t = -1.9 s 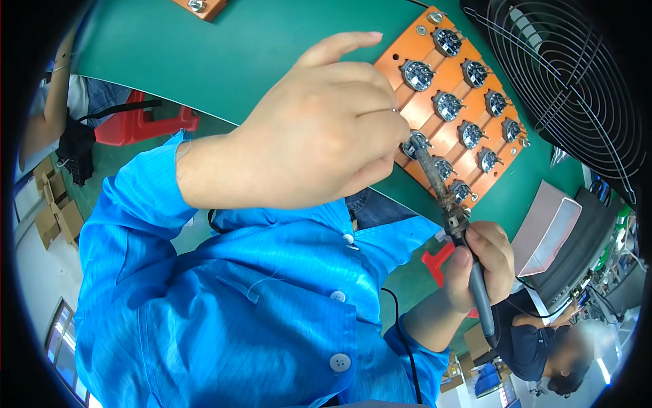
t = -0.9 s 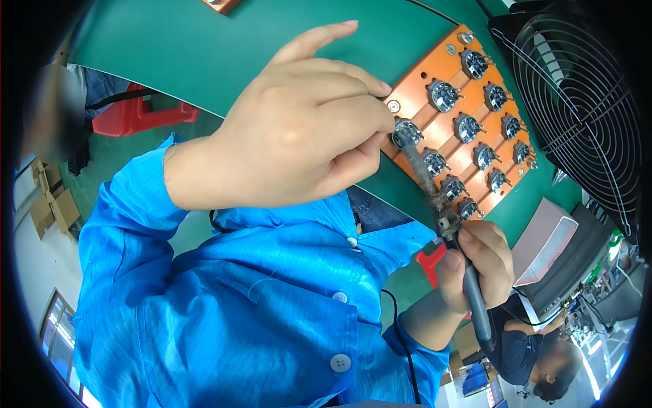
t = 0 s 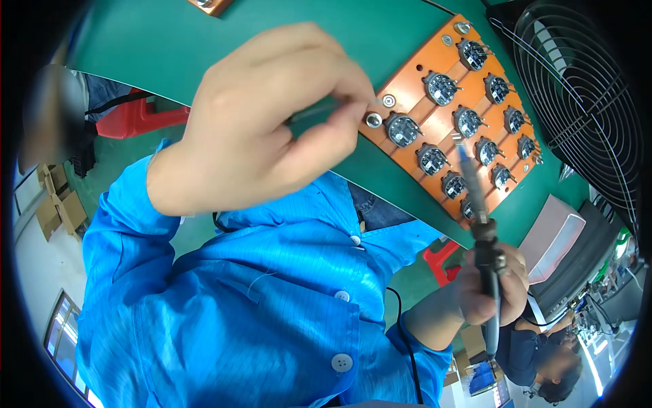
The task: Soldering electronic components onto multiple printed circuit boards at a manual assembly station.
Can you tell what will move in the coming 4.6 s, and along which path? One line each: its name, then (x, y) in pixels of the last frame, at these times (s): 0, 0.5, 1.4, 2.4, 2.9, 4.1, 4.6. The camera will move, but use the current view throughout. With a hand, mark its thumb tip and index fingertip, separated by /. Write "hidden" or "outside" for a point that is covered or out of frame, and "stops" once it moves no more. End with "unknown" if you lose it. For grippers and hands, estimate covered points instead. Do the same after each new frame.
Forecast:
soldering iron: (485, 240) (470, 243) (521, 269) (510, 254) (506, 260) (521, 281) (517, 263)
orange circuit board fixture: (458, 122) (458, 122) (352, 67) hidden hidden hidden hidden
orange circuit board fixture: (210, 5) (210, 5) (210, 5) outside outside (455, 169) (455, 169)
solder wire in black sleeve: (331, 104) (437, 268) (446, 201) (440, 196) (436, 207) (500, 130) (529, 161)
left hand: (340, 117)/(359, 105) (408, 270)/(425, 263) (275, 155)/(257, 105) outside (236, 30)/(213, 0) (516, 150)/(535, 147) (509, 148)/(529, 153)
right hand: (470, 315)/(502, 260) (422, 270)/(471, 272) (503, 269)/(527, 268) (492, 257)/(520, 258) (487, 263)/(515, 265) (513, 284)/(529, 288) (519, 310)/(528, 277)

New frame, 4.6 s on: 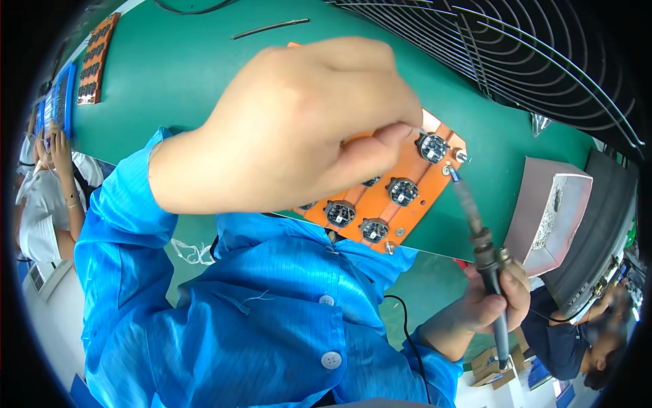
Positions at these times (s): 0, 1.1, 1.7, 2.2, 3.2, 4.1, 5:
soldering iron: (486, 257) (478, 229) (477, 231) (477, 229) (462, 211) (460, 208) (436, 191)
solder wire in black sleeve: (416, 129) hidden hidden hidden (263, 218) (243, 215) (242, 214)
left hand: (380, 126)/(406, 120) (387, 155)/(413, 139) (391, 159)/(414, 140) (383, 143)/(402, 135) (366, 135)/(373, 118) (321, 106)/(328, 97) (328, 113)/(330, 94)
right hand: (489, 319)/(509, 272) (475, 263)/(494, 246) (477, 259)/(495, 243) (479, 262)/(496, 246) (458, 237)/(479, 220) (454, 242)/(478, 225) (433, 215)/(458, 197)

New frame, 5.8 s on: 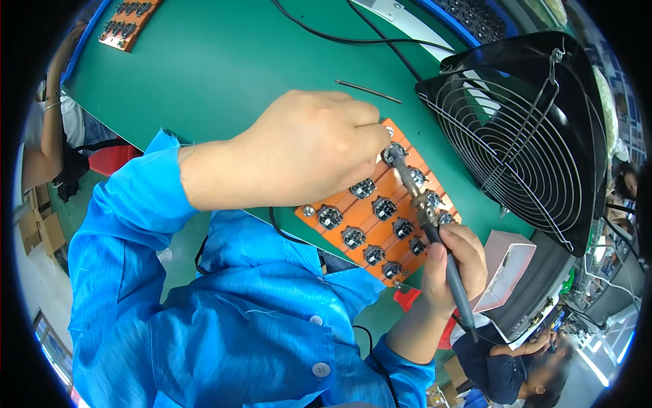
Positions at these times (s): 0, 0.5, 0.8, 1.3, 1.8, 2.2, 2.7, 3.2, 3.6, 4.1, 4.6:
soldering iron: (430, 226) (428, 231) (427, 229) (402, 253) (400, 255) (397, 260) (413, 271) (411, 273) (414, 276) (424, 287) (425, 285)
left hand: (366, 154)/(374, 144) (370, 160)/(372, 148) (376, 159)/(370, 147) (331, 189)/(333, 181) (334, 187)/(337, 179) (329, 187)/(339, 183) (358, 202)/(368, 198) (357, 203)/(368, 197) (358, 202)/(369, 196) (380, 224)/(393, 220) (379, 225)/(390, 220)
right hand: (425, 242)/(442, 233) (427, 241)/(442, 232) (428, 243)/(442, 236) (398, 267)/(416, 259) (396, 269)/(412, 262) (398, 274)/(414, 268) (409, 282)/(425, 277) (408, 284)/(424, 278) (414, 291)/(428, 284) (421, 298)/(436, 291) (420, 298)/(435, 291)

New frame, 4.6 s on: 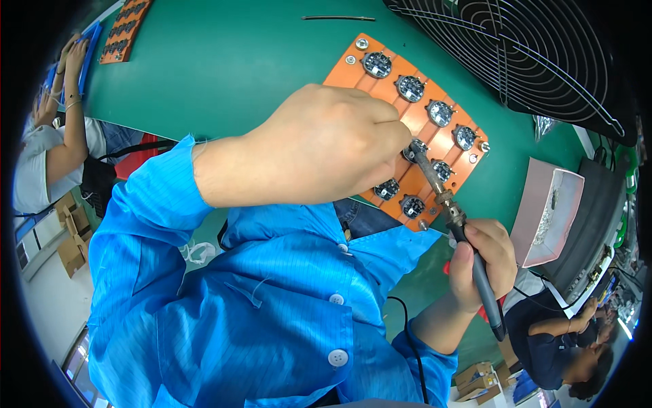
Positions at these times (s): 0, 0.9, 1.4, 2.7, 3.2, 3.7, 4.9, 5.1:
soldering iron: (456, 224) (469, 240) (468, 243) (529, 266) (527, 273) (529, 257) stops
blue tray of round parts: outside outside outside outside hidden hidden (172, 14) (184, 14)
left hand: (383, 149)/(392, 139) (410, 164)/(424, 158) (413, 165)/(424, 159) outside outside outside (161, 57)/(181, 46) (166, 60)/(181, 53)
right hand: (453, 242)/(471, 232) (470, 258)/(483, 249) (469, 258)/(483, 249) (529, 279)/(521, 274) (521, 292)/(518, 285) (523, 276)/(521, 269) (534, 276)/(532, 263) (534, 278)/(533, 268)

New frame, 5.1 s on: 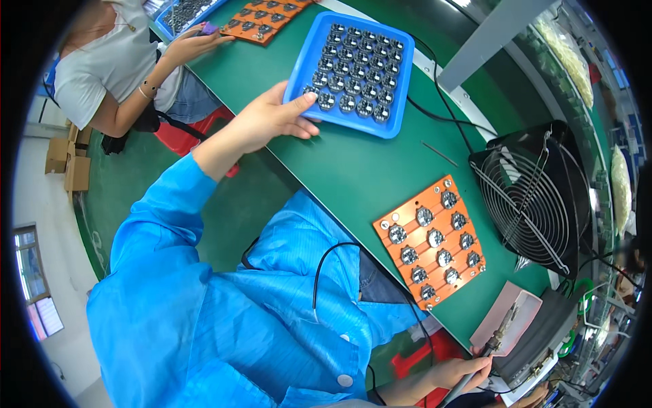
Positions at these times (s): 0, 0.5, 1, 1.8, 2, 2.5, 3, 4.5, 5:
soldering iron: (489, 350) (474, 347) (455, 351) (431, 348) (430, 347) (429, 338) (430, 340) (427, 324) (420, 314)
blue tray of round parts: (352, 73) (366, 124) stops
solder wire in black sleeve: (323, 257) (323, 257) (326, 250) (427, 273) (413, 300) (413, 302) (414, 303) (408, 292) hidden
left hand: (312, 94)/(315, 91) (344, 261)/(367, 232) (300, 277)/(315, 280) (413, 256)/(441, 262) (410, 270)/(434, 273) (403, 278)/(428, 280) (401, 286)/(423, 285) (396, 272)/(412, 270) (386, 249)/(399, 246)
right hand: (489, 361)/(488, 356) (473, 379)/(477, 354) (455, 384)/(461, 359) (431, 363)/(440, 359) (429, 360)/(438, 357) (425, 350)/(436, 349) (427, 352)/(436, 349) (422, 340)/(434, 337) (415, 330)/(430, 325)

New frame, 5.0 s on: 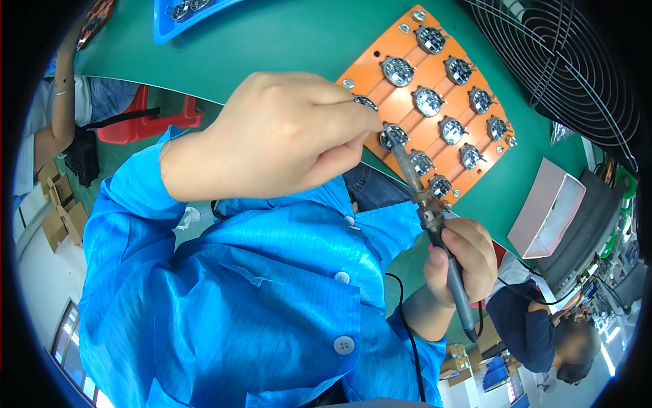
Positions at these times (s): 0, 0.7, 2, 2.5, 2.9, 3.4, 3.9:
soldering iron: (434, 224) (436, 221) (419, 198) (414, 199) (418, 203) (507, 275) (517, 267)
orange circuit board fixture: (430, 110) (430, 110) (430, 110) (430, 110) (430, 110) (430, 110) (415, 118)
solder wire in black sleeve: hidden hidden hidden hidden (280, 51) (369, 172) (369, 172)
left hand: (350, 137)/(368, 126) (360, 141)/(379, 130) (326, 109)/(345, 99) (324, 101)/(343, 91) (309, 55)/(318, 45) (334, 135)/(369, 92) (333, 167)/(338, 122)
right hand: (431, 253)/(452, 238) (434, 245)/(453, 232) (409, 227)/(435, 211) (410, 230)/(435, 215) (428, 239)/(446, 221) (518, 282)/(517, 269) (519, 282)/(522, 265)

